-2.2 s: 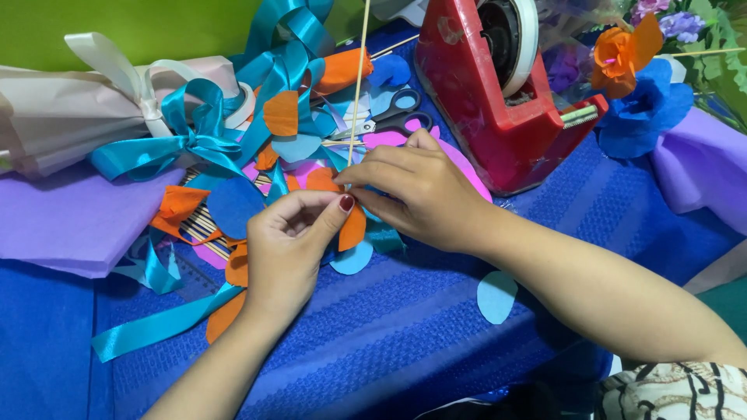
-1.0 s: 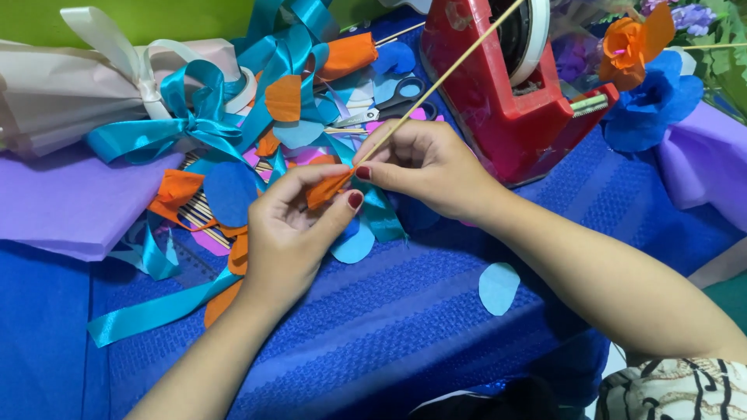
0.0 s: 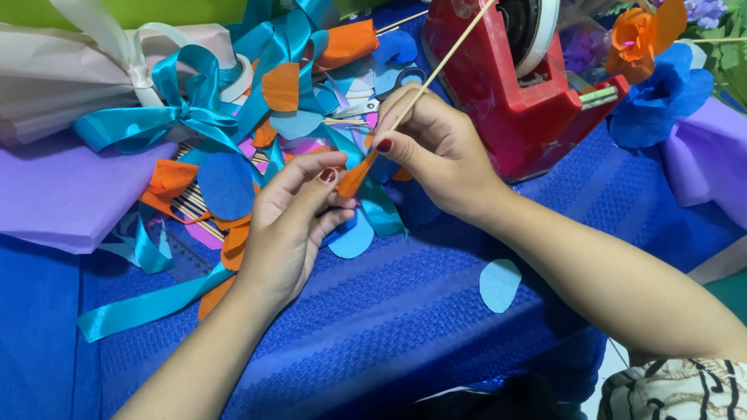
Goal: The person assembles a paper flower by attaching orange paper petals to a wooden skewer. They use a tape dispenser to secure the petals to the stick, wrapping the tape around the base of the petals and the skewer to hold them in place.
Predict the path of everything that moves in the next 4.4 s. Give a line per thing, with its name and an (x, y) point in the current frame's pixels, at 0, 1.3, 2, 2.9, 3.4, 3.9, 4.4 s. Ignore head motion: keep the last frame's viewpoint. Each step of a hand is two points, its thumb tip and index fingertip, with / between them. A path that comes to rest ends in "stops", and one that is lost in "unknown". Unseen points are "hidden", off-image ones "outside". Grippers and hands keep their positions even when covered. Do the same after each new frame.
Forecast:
wooden skewer with orange paper bud: (416, 99) (440, 94) (442, 93) (419, 105) (421, 97) (422, 109) (419, 112)
left hand: (331, 173)/(343, 158) (342, 187)/(348, 158) (312, 176)/(326, 149) (306, 154)/(287, 133) (283, 145)/(285, 139) (278, 143)/(271, 135) (290, 146)/(276, 139)
right hand: (372, 139)/(370, 140) (389, 126)/(392, 165) (395, 111)/(375, 161) (356, 109)/(363, 157) (391, 92)/(366, 95) (405, 99)/(360, 109) (410, 103)/(362, 105)

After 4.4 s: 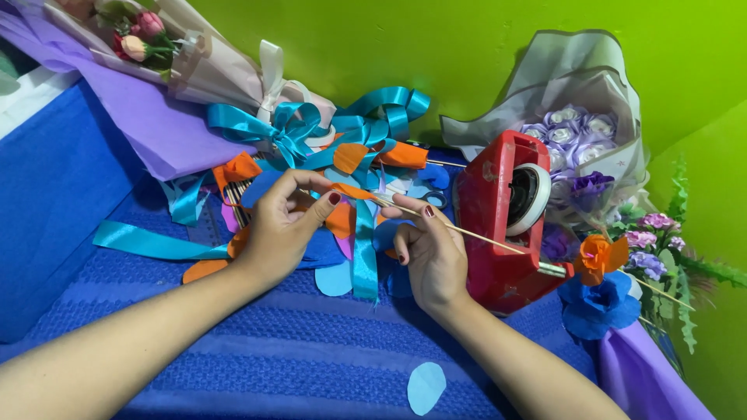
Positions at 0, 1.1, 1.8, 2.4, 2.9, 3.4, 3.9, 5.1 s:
wooden skewer with orange paper bud: (430, 218) (430, 226) (384, 184) (373, 183) (363, 189) (352, 177) (382, 163) (347, 188)
left hand: (337, 193)/(330, 185) (328, 189)/(335, 180) (317, 182)/(319, 168) (311, 181)/(313, 167) (306, 180)/(297, 163) (300, 164)/(280, 149) (295, 177)/(298, 177) (305, 165)/(290, 140)
right hand: (427, 209)/(396, 195) (417, 214)/(386, 208) (406, 214)/(393, 243) (405, 237)/(414, 271) (398, 238)/(398, 274) (394, 204)/(402, 161) (413, 203)/(402, 186) (379, 225)/(364, 204)

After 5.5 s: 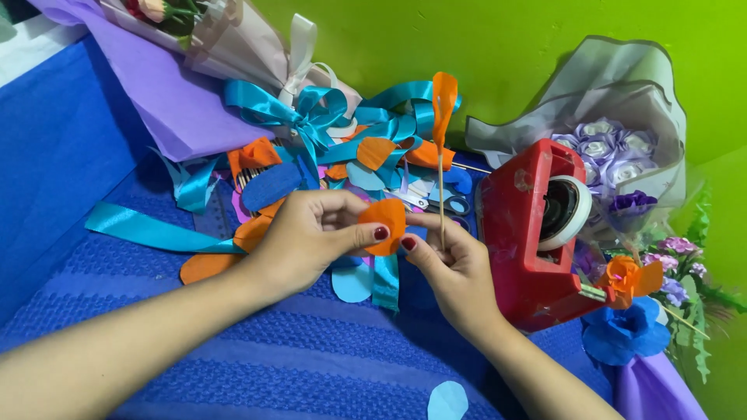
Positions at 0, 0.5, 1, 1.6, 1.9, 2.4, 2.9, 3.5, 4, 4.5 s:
wooden skewer with orange paper bud: (441, 175) (474, 174) (439, 183) (432, 186) (429, 186) (423, 189) (427, 187) stops
orange paper petal: (382, 225) (392, 224) (400, 228) (398, 232) stops
left hand: (388, 227)/(383, 216) (382, 221)/(379, 215) (384, 241)/(395, 231) (384, 242)/(392, 233) (384, 240)/(391, 235) (385, 239)/(390, 237) (393, 245)/(393, 232) (385, 251)/(390, 237) (388, 255)/(389, 241) (394, 263)/(391, 246)
right hand: (404, 238)/(400, 220) (411, 242)/(416, 234) (406, 249)/(399, 237) (403, 250)/(395, 242) (403, 250)/(393, 243) (402, 251)/(390, 244) (398, 239)/(388, 237) (408, 246)/(392, 248) (410, 246)/(395, 253) (407, 246)/(401, 263)

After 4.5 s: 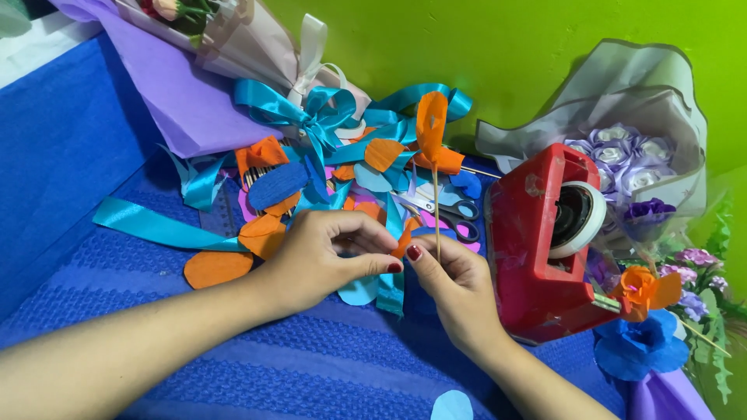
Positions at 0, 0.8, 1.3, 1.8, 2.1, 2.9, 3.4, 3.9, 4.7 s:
wooden skewer with orange paper bud: (435, 187) (436, 185) (437, 187) (443, 183) (473, 172) (439, 180) (387, 197) (385, 197) (366, 205)
orange paper petal: (404, 239) (404, 237) (402, 236) (390, 241) (363, 207) (374, 208) (340, 158) (340, 158) (312, 185)
orange paper petal: hidden hidden hidden (400, 230) (410, 227) (352, 241) stops
left hand: (400, 267)/(398, 249) (393, 255)/(396, 242) (396, 257)/(395, 244) (377, 235)/(380, 232) (342, 196)/(348, 189) (375, 208)/(371, 207) (342, 167)/(364, 147) (344, 168)/(371, 151) (314, 140)/(354, 181)
right hand: (414, 250)/(407, 267) (415, 247)/(399, 250) (410, 249)/(399, 248) (413, 248)/(402, 244) (436, 234)/(429, 239) (434, 250)/(405, 241) (414, 249)/(388, 241) (413, 246)/(395, 227) (408, 248)/(389, 240)

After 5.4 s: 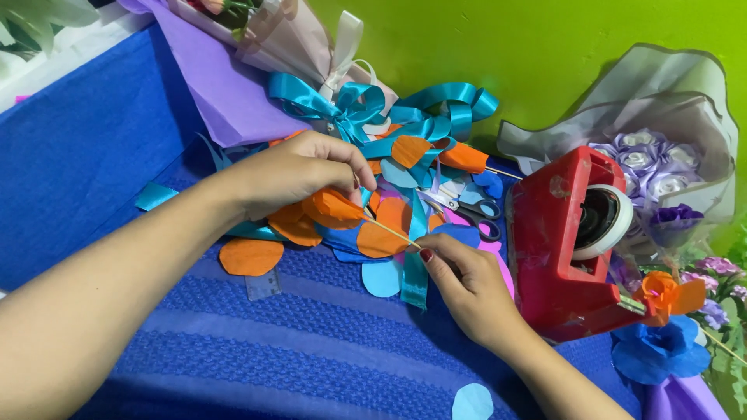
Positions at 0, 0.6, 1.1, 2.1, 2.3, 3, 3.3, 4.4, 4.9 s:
wooden skewer with orange paper bud: (379, 225) (383, 219) (392, 218) (397, 210) (399, 210) (409, 208) (442, 224) (483, 343) (485, 318)
orange paper petal: (330, 209) (337, 208) (345, 199) (344, 181) (344, 178) (353, 175) (365, 191) (408, 285) (405, 268)
small piece of tape: hidden hidden hidden hidden hidden hidden hidden (638, 313) (619, 307)
left hand: (356, 183)/(372, 195) (355, 189)/(375, 194) (359, 191)/(379, 193) (368, 196)/(381, 186) (365, 200)/(377, 187) (371, 195)/(387, 168) (390, 211)/(407, 196) (428, 308)/(444, 295) (424, 289)/(439, 272)
right hand: (426, 252)/(409, 252) (428, 244)/(409, 235) (433, 243)/(415, 228) (441, 239)/(428, 225) (440, 237)/(427, 224) (451, 237)/(438, 223) (559, 252)/(577, 241) (656, 323)/(628, 329) (619, 313)/(611, 332)

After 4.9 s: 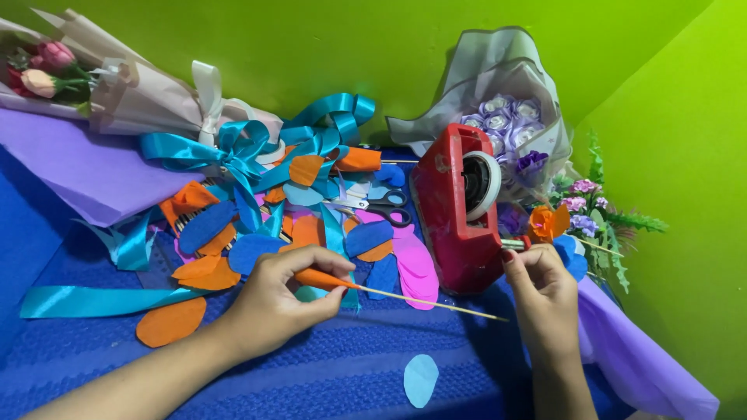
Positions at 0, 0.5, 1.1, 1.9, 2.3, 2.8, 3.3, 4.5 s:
wooden skewer with orange paper bud: (400, 297) (387, 249) (337, 180) (369, 235) (376, 223) (398, 219) (420, 220) (443, 205)
orange paper petal: (321, 279) (294, 259) (249, 256) (270, 277) (280, 287) (289, 274) hidden (348, 252)
small piece of tape: (508, 249) (557, 293) (319, 257) (318, 275) hidden hidden hidden hidden
left hand: (343, 291)/(351, 272) (328, 261)/(329, 253) (286, 241)/(271, 234) (300, 331)/(305, 316) (310, 276)/(301, 272) (325, 273)/(320, 261) (325, 264)/(328, 254) (307, 240)/(328, 241)
right hand: (509, 253)/(508, 270) (570, 284)/(567, 292) (326, 246)/(319, 246) (329, 269)/(337, 282) (334, 264)/(327, 258) (342, 258)/(335, 249) (343, 261)/(331, 244) (380, 224)/(380, 245)

